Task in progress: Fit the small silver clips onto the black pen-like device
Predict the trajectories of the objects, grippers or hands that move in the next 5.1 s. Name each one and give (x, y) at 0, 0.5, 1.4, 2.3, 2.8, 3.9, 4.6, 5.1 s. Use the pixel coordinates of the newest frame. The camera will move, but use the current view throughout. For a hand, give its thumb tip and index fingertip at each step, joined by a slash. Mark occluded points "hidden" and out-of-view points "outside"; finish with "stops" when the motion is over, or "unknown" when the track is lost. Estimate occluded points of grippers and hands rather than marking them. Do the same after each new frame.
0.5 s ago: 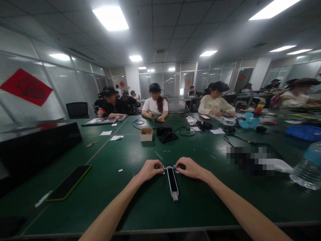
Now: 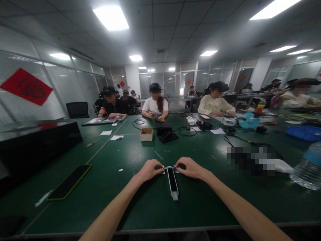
small silver clip: (177, 171) (177, 171) (177, 171) (177, 171) (177, 159) hidden hidden hidden
small silver clip: (164, 171) (164, 171) (164, 170) (162, 172) (171, 162) (204, 142) stops
left hand: (164, 170)/(163, 171) (164, 171)/(163, 170) (164, 172)/(162, 168) (163, 165)/(161, 166) (160, 165)/(159, 166) (159, 169)/(160, 169) stops
right hand: (177, 169)/(177, 169) (177, 169)/(177, 169) (177, 169)/(176, 169) (175, 168)/(173, 165) (179, 167)/(180, 167) (207, 143)/(204, 140) stops

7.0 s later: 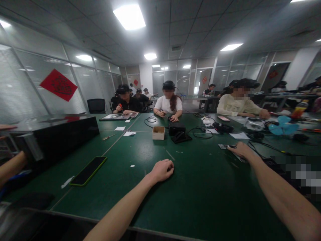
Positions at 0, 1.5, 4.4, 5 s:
black and silver pen-like device: (236, 153) (234, 149) hidden (245, 152)

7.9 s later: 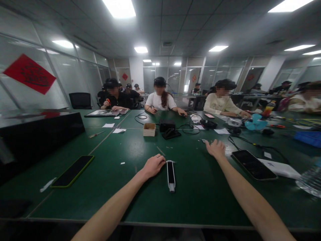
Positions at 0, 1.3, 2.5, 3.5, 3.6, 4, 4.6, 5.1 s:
small silver clip: (206, 143) (206, 143) (206, 143) (206, 143) (206, 143) (206, 143) (206, 143) (189, 161)
small silver clip: (205, 141) (184, 150) (183, 159) stops
right hand: (207, 142)/(216, 141) (185, 154)/(182, 150) (196, 152)/(195, 149) (220, 151)/(230, 149) (220, 151)/(230, 150) (205, 151)/(209, 146) (190, 157)/(186, 156) (188, 160)/(186, 159)

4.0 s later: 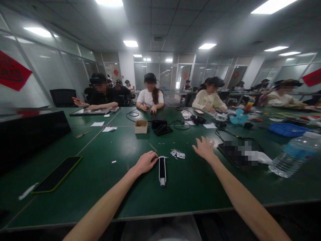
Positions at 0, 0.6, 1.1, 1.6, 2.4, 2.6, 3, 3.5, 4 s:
small silver clip: (182, 155) (182, 155) (179, 155) (181, 156) (181, 151) (188, 146) (187, 151) (186, 152) hidden
right hand: (194, 145)/(197, 140) (180, 151)/(176, 151) (178, 154)/(176, 154) (183, 150)/(179, 151) (182, 149)/(182, 149) (187, 145)/(187, 145) (187, 152)/(186, 151) (184, 154)/(184, 155) (175, 156)/(174, 155)

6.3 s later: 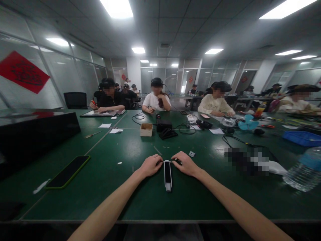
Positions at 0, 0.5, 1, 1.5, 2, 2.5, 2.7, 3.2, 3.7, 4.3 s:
right hand: (175, 162)/(173, 160) (180, 159)/(178, 158) (182, 154)/(178, 153) (182, 155)/(180, 154) (181, 154)/(181, 156) (176, 162)/(175, 163) (176, 163)/(175, 163) (175, 164)/(174, 164) (175, 164)/(173, 163) (175, 163)/(172, 163)

